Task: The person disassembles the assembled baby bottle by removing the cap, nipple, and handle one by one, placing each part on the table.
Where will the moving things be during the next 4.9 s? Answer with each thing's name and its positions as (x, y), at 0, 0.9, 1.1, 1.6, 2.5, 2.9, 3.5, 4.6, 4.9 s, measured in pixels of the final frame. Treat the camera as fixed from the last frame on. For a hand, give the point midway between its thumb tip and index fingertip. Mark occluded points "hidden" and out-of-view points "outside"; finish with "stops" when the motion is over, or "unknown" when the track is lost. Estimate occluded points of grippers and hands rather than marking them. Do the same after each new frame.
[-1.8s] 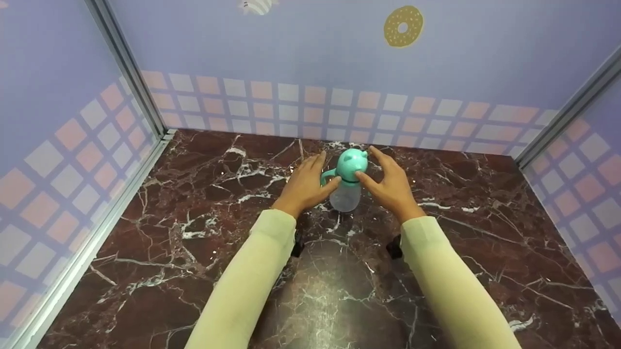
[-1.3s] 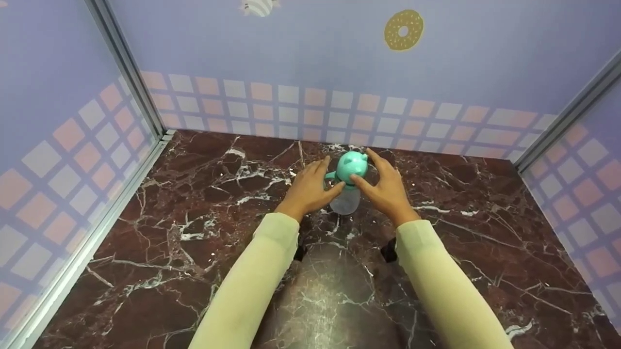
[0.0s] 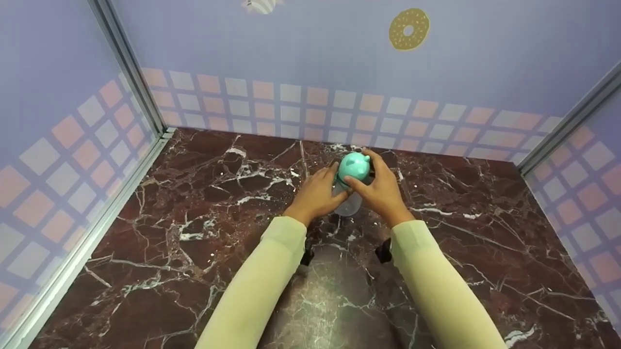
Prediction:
mint green bottle cap with ears: (354, 167) (354, 169) (356, 170) (356, 173) (356, 177) (359, 179) (360, 179) (357, 182) (357, 183)
clear baby bottle with teal nipple ring and handles: (347, 197) (346, 200) (347, 201) (347, 204) (349, 209) (351, 213) (350, 214) stops
left hand: (342, 171) (343, 173) (346, 173) (355, 178) (359, 185) (362, 189) (360, 186) (359, 193) (359, 194)
right hand: (350, 160) (349, 162) (350, 163) (352, 166) (353, 171) (353, 171) (347, 171) (345, 176) (345, 176)

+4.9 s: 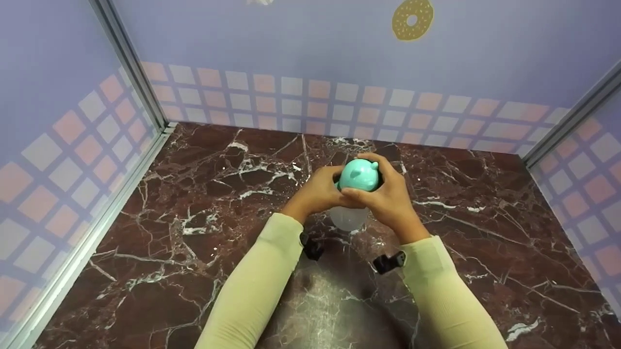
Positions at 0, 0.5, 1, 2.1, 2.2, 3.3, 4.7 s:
mint green bottle cap with ears: (359, 176) (360, 178) (360, 178) (360, 184) (361, 184) (364, 183) (375, 173)
left hand: (361, 188) (361, 191) (360, 194) (359, 201) (358, 201) (362, 201) (356, 199)
right hand: (347, 169) (348, 172) (348, 174) (349, 180) (348, 180) (353, 179) (365, 165)

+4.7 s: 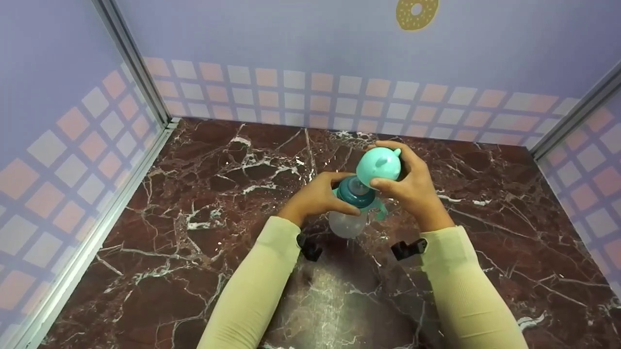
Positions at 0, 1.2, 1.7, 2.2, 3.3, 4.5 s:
mint green bottle cap with ears: (378, 167) (388, 166) (393, 169) (397, 171) (402, 175) (405, 182)
left hand: (360, 193) (352, 190) (350, 192) (349, 190) (346, 190) (344, 189)
right hand: (368, 158) (381, 153) (386, 157) (393, 157) (396, 162) (400, 172)

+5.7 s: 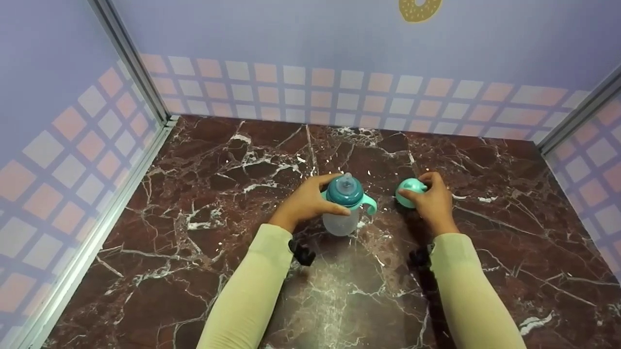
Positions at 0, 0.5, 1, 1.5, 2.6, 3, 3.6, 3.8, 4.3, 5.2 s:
right hand: (406, 181) (406, 183) (406, 184) (406, 183) (409, 169) (406, 166) (401, 167) (399, 168) (391, 173) (378, 180)

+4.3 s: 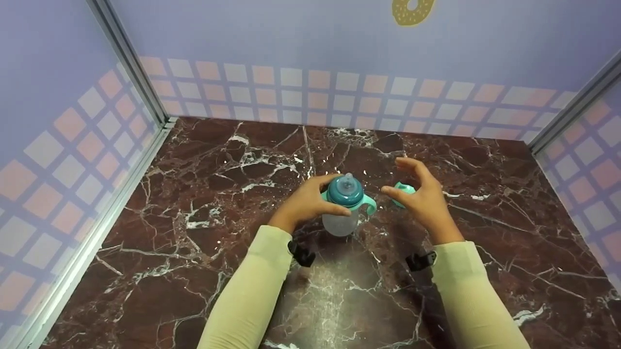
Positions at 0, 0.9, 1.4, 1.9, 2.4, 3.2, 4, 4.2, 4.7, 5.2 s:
right hand: (386, 170) (373, 177) (368, 182) (361, 186) (355, 190) (349, 194) (349, 190) stops

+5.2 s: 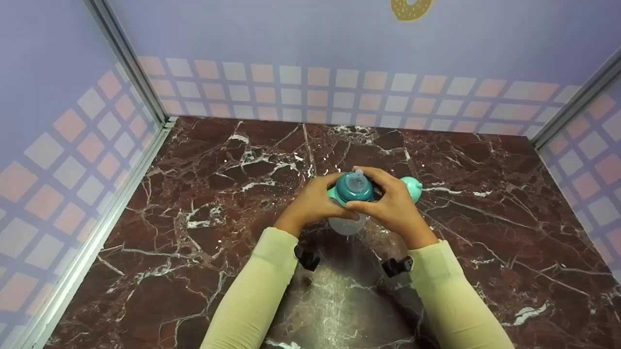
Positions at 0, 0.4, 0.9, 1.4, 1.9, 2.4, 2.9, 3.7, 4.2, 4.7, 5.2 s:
left hand: (356, 193) (355, 192) (354, 189) (354, 190) (355, 193) (356, 194) (355, 197) (356, 200) (354, 203) (354, 206) (355, 200)

